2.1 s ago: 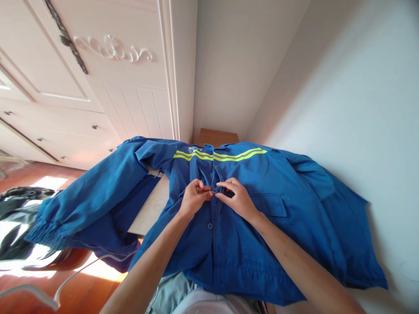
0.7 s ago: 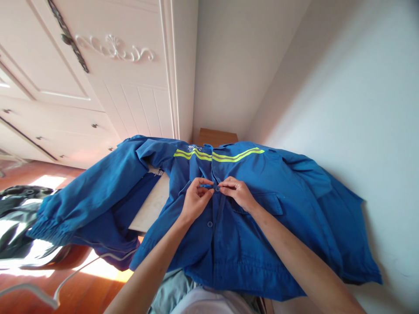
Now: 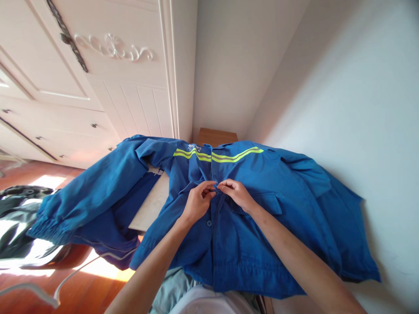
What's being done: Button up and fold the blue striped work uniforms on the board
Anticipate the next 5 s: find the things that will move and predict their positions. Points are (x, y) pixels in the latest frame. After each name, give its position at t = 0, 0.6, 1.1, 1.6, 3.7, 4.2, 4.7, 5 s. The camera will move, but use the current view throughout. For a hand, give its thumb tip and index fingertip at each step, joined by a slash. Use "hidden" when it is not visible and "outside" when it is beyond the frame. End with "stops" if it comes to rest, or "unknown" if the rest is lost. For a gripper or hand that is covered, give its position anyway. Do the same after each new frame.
blue work jacket with yellow reflective stripes: (219, 205) (217, 200) (216, 199) (217, 201) (223, 209) (225, 208) (225, 212) (225, 215)
left hand: (215, 193)/(218, 184) (204, 233)/(203, 221) (196, 272)/(194, 260) (205, 264)/(199, 277) (208, 256)/(212, 250) (224, 242)/(220, 229) outside (220, 270)/(223, 247)
right hand: (219, 186)/(217, 188) (210, 226)/(217, 222) (219, 230)/(218, 225) (235, 226)/(231, 223) (236, 240)/(236, 234) (238, 240)/(237, 235) stops

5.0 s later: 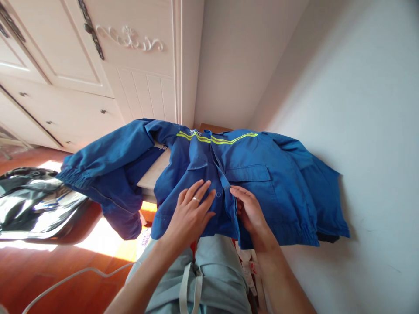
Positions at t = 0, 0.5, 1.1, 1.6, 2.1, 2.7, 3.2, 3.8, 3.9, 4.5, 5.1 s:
left hand: (213, 212)/(217, 196) (218, 195)/(218, 191) (226, 185)/(227, 184) (226, 186)/(220, 191) (227, 184)/(222, 187) (227, 186)/(222, 189) (228, 185)/(223, 188) (227, 184)/(223, 187) (227, 184)/(223, 186) (228, 184)/(224, 187) (220, 185)/(222, 191)
right hand: (230, 189)/(229, 191) (232, 189)/(228, 188) (233, 182)/(230, 180) (233, 184)/(230, 181) (231, 185)/(231, 179) (235, 182)/(233, 180) (233, 182)/(228, 180) (232, 180)/(229, 178) (232, 180)/(229, 179) (232, 182)/(229, 179) (226, 185)/(225, 180)

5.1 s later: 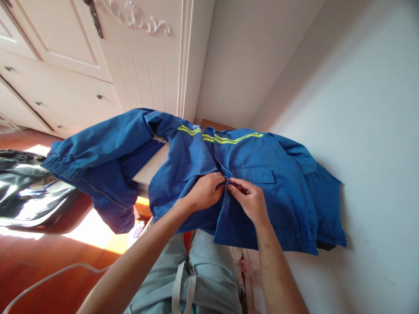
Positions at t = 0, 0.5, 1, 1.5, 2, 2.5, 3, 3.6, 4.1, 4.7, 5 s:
left hand: (222, 186)/(224, 192) (229, 184)/(223, 193) (227, 181)/(222, 192) (226, 177)/(219, 188) (226, 177)/(224, 179) (225, 178)/(223, 168) (225, 177)/(226, 176) (222, 181)/(223, 183) (224, 183)/(226, 184) (225, 182)/(224, 187) (226, 183)/(231, 184)
right hand: (228, 186)/(227, 181) (228, 186)/(226, 179) (228, 187)/(226, 180) (228, 183)/(224, 179) (230, 180)/(226, 178) (230, 179)/(226, 181) (229, 176)/(228, 179) (226, 177)/(226, 183) (236, 195)/(230, 180) (237, 214)/(234, 201) (253, 209)/(248, 204)

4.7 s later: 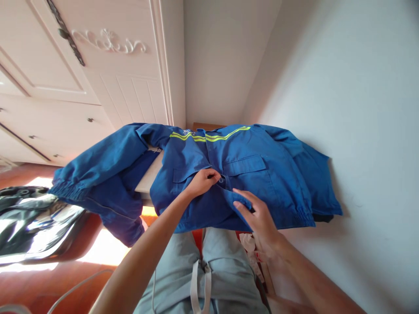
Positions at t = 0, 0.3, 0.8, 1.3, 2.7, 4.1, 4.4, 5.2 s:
left hand: (219, 177)/(220, 182) (221, 178)/(226, 178) (222, 187)/(226, 186) (222, 185)/(226, 186) (214, 188)/(216, 188) (214, 188)/(220, 187) (212, 188)/(219, 187) (215, 186)/(222, 187)
right hand: (235, 203)/(230, 192) (247, 196)/(244, 193) (250, 194)/(246, 193) (247, 200)/(244, 199) (222, 186)/(218, 187) (224, 187)/(222, 191) (222, 185)/(223, 188) (221, 187)/(222, 187)

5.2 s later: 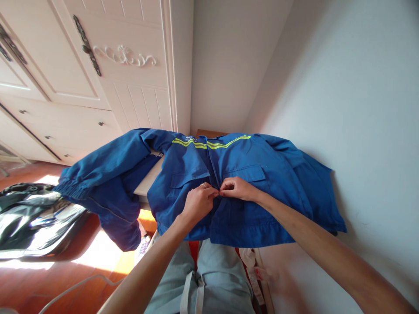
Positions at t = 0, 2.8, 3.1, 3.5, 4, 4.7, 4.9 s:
blue work jacket with yellow reflective stripes: (215, 177) (203, 187) (195, 180) (198, 190) (196, 181) (202, 167) (200, 175)
right hand: (218, 194)/(220, 195) (319, 78)/(315, 89) (284, 114)/(278, 120) (210, 133)/(213, 134) (220, 121)/(220, 123) (220, 108)/(223, 108) (218, 124)/(221, 122)

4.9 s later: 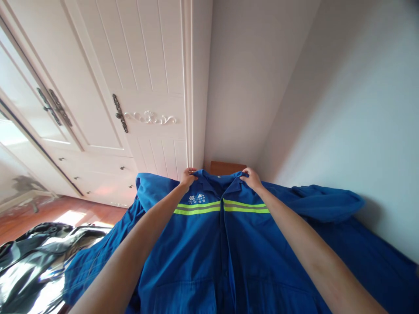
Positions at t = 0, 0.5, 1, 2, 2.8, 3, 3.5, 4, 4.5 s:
blue work jacket with yellow reflective stripes: (225, 249) (226, 257) (226, 258) (225, 275) (221, 278) (221, 279) (223, 274) stops
left hand: (201, 177)/(198, 170) (208, 182)/(205, 183) (204, 174)/(203, 174) (220, 225)/(218, 208) (209, 194)/(204, 187) (201, 190)/(203, 186) (204, 189)/(199, 191) (204, 181)/(203, 188) (209, 184)/(205, 184)
right hand: (240, 176)/(243, 174) (238, 189)/(236, 179) (235, 180)/(236, 182) (223, 232)/(219, 214) (223, 192)/(221, 186) (232, 188)/(230, 180) (237, 196)/(237, 192) (236, 190)/(236, 190) (242, 189)/(240, 188)

